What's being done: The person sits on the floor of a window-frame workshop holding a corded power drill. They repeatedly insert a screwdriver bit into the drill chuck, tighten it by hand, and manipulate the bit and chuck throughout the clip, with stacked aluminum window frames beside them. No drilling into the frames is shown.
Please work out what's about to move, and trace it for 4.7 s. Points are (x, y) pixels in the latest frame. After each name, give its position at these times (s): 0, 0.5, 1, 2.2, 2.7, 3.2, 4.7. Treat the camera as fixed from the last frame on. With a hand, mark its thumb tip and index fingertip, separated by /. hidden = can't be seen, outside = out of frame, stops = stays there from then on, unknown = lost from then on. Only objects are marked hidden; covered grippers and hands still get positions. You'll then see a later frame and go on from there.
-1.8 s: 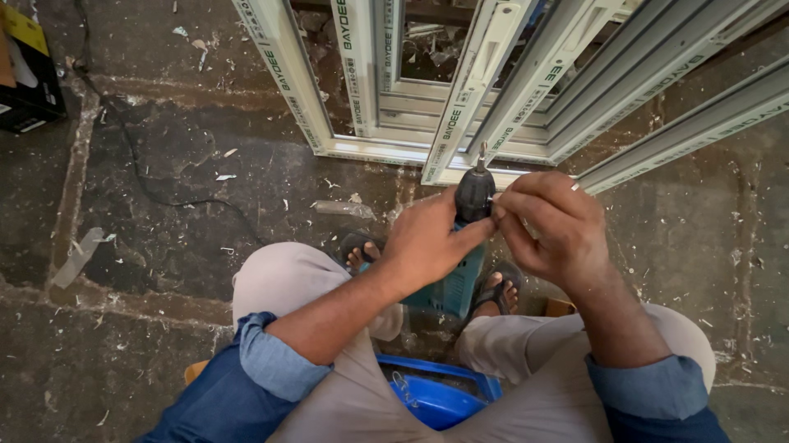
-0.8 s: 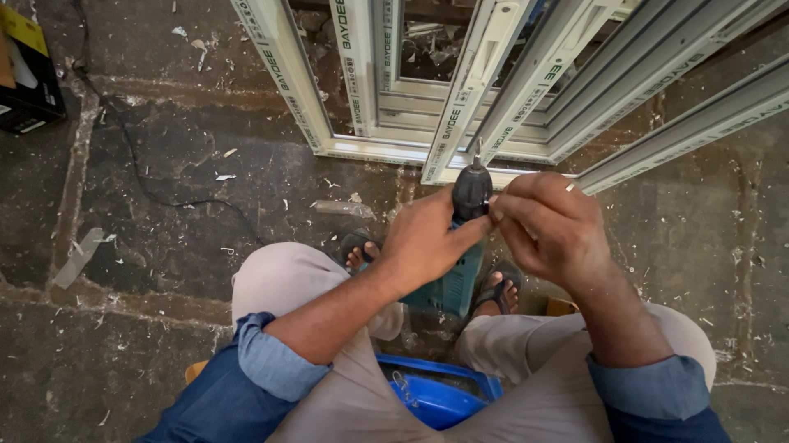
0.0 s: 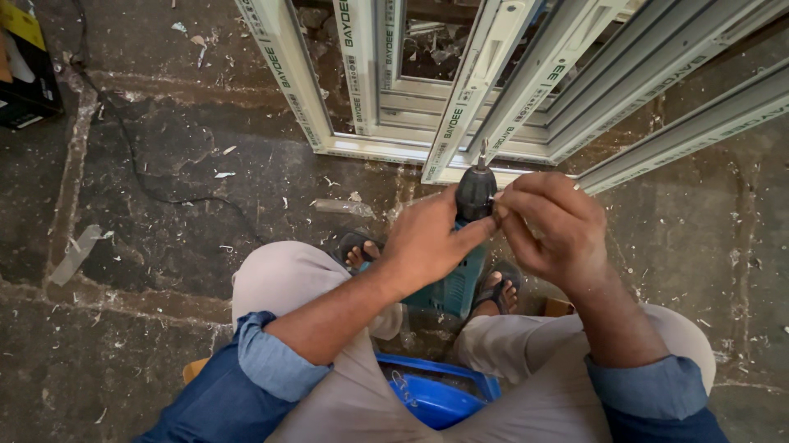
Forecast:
small silver screw: (493, 197) (493, 199) (490, 203) (532, 165) (528, 170) (531, 169) (489, 209)
left hand: (494, 225)/(476, 201) (492, 225)/(475, 201) (494, 222)/(478, 196) (505, 220)/(473, 207) (505, 218)/(476, 198) (508, 226)/(506, 197) (451, 172)/(485, 203)
right hand: (504, 205)/(503, 197) (503, 206)/(504, 195) (504, 208)/(505, 197) (533, 175)/(537, 163) (539, 175)/(522, 161) (538, 183)/(543, 159) (496, 216)/(501, 206)

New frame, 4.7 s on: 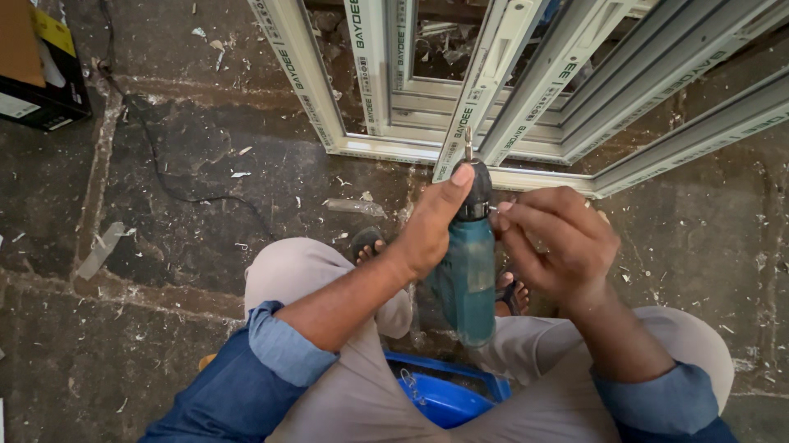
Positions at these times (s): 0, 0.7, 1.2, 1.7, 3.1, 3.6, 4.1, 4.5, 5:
small silver screw: (494, 208) (490, 216) stops
left hand: (458, 171)/(492, 202) (460, 171)/(496, 214) (457, 171)/(492, 208) (457, 167)/(494, 204) (459, 168)/(492, 199) (463, 169)/(498, 205) (466, 172)/(495, 215) stops

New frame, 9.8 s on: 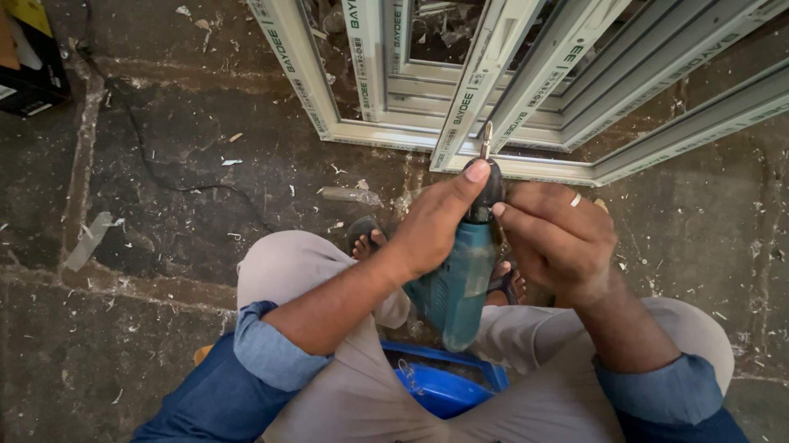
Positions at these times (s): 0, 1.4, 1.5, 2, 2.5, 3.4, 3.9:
left hand: (475, 170)/(494, 201) (463, 160)/(485, 197) (462, 158)/(484, 201) (467, 161)/(489, 193) (455, 147)/(487, 187) (454, 151)/(490, 192) (459, 155)/(489, 194)
right hand: (510, 213)/(505, 210) (507, 203)/(515, 196) (506, 202)/(511, 197) (508, 198)/(503, 197) (502, 216)/(494, 204) stops

